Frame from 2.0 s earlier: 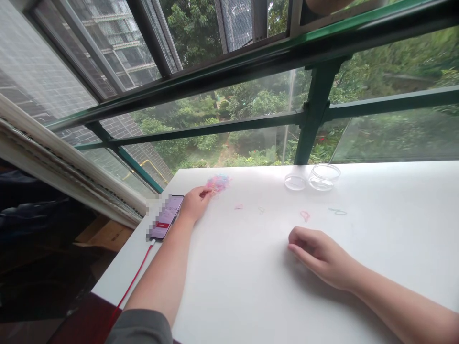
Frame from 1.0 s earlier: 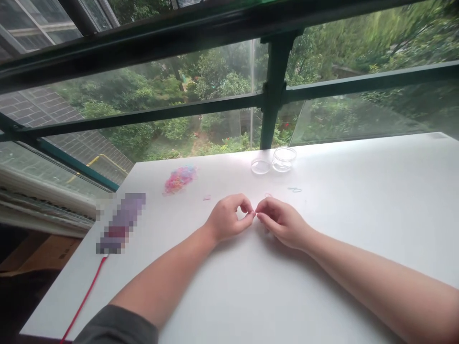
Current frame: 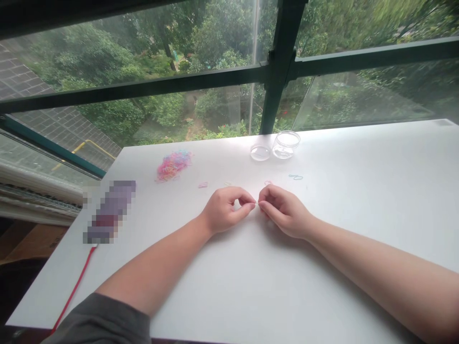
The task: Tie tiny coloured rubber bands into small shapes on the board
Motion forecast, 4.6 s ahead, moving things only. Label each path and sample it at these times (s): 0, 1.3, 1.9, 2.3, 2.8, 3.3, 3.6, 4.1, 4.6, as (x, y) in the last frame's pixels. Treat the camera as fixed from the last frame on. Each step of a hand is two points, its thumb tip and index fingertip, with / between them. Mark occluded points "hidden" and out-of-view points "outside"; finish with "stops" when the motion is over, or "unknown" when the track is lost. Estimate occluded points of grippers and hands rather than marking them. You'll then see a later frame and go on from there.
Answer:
right hand: (261, 205)/(264, 209) (258, 210)/(258, 208) (260, 205)/(260, 207) (261, 204)/(260, 206) (260, 206)/(259, 206) (261, 206)/(262, 208) (262, 206)/(263, 209) (271, 193)/(272, 196) (268, 200)/(270, 203)

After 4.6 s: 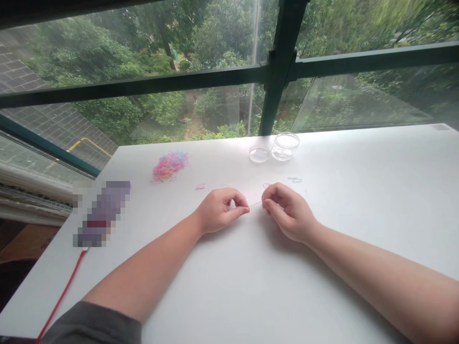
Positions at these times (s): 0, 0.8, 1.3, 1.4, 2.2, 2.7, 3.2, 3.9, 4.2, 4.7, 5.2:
pale yellow rubber band: (255, 205) (257, 206) (253, 211) (253, 211) (254, 209) (260, 203) (237, 196) (249, 211) (228, 197) (223, 189) (224, 187)
left hand: (248, 209)/(246, 211) (251, 210)/(247, 211) (252, 213)/(248, 213) (251, 214)/(248, 213) (249, 212)/(247, 211) (248, 212)/(245, 213) (238, 198)/(236, 199) (247, 212)/(246, 213) (228, 197)/(228, 200) (219, 189)/(219, 190) (221, 187)/(222, 188)
right hand: (266, 203)/(268, 206) (269, 201)/(273, 207) (257, 218)/(258, 209) (256, 218)/(259, 213) (263, 212)/(266, 215) (276, 193)/(282, 198) (265, 206)/(271, 210) (259, 210)/(260, 217) (259, 207)/(260, 212) (257, 213)/(261, 218) (257, 214)/(260, 218)

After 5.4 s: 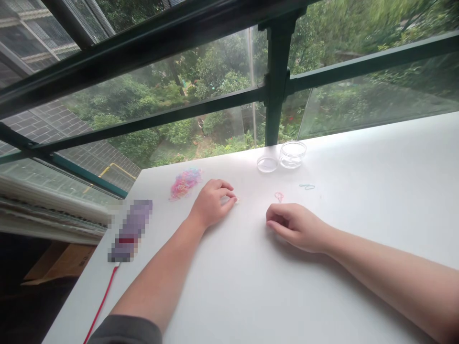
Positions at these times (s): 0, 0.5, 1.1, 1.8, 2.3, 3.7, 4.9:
left hand: (234, 199)/(235, 200) (235, 198)/(236, 196) (236, 201)/(241, 195) (236, 201)/(240, 198) (238, 202)/(241, 200) (191, 178)/(197, 174) (185, 194)/(189, 193)

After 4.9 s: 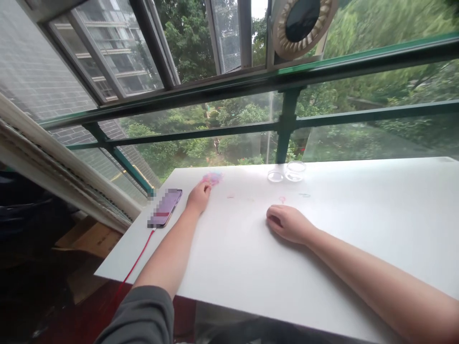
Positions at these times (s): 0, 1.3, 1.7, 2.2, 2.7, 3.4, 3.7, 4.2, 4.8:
left hand: (209, 189)/(211, 189) (226, 196)/(228, 200) (226, 196)/(227, 199) (226, 195)/(227, 199) (221, 192)/(224, 195) (220, 197)/(220, 200) (220, 201)/(221, 204) (223, 200)/(224, 198) (226, 200)/(225, 201)

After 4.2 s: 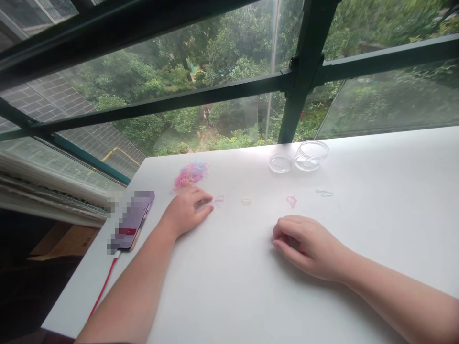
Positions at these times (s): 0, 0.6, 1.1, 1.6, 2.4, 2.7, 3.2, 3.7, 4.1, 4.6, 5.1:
pink rubber band: (214, 204) (215, 204) (214, 201) (262, 223) (299, 211) (296, 206) (300, 209) (294, 203) (299, 204) stops
left hand: (208, 205)/(210, 201) (213, 205)/(213, 204) (211, 201)/(210, 203) (255, 225)/(248, 229) (245, 219)/(242, 222) (230, 211)/(226, 213) (205, 195)/(199, 199) (190, 188)/(186, 193) (186, 187)/(183, 190) (176, 193)/(180, 188) (175, 188)/(177, 183)
right hand: (281, 243)/(284, 246) (279, 240)/(282, 244) (278, 239)/(280, 243) (274, 232)/(269, 226) (302, 210)/(299, 215) (297, 203)/(299, 209) (304, 213)/(304, 212) (296, 199)/(304, 209) (307, 200)/(307, 206) (286, 240)/(289, 246) (287, 242)/(291, 251)

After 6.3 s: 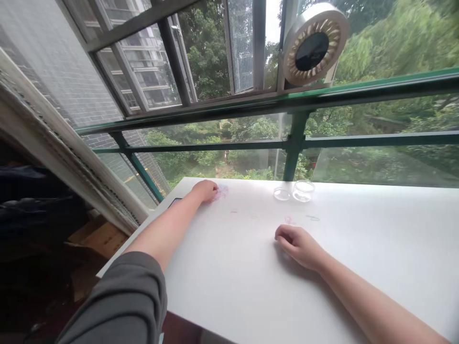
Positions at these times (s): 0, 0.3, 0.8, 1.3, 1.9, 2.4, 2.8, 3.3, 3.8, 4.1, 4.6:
small translucent rubber band: hidden hidden hidden hidden hidden hidden (262, 226) (267, 233) (265, 235) (265, 237) (264, 241)
left hand: (214, 193)/(217, 192) (218, 197)/(223, 192) (223, 193)/(224, 195) (220, 192)/(221, 192) (222, 192)/(222, 194) (243, 207)/(244, 209) (259, 228)/(262, 228) (264, 235)/(269, 234) (261, 236)/(265, 235) (261, 240)/(263, 240) (259, 243)/(260, 244)
right hand: (280, 239)/(280, 244) (278, 237)/(277, 243) (279, 239)/(278, 244) (279, 239)/(279, 244) (279, 240)/(279, 246) (279, 240)/(281, 246) (276, 240)/(275, 242) (268, 234)/(271, 240) (269, 236)/(271, 243) (270, 239)/(271, 244) (271, 242)/(271, 245)

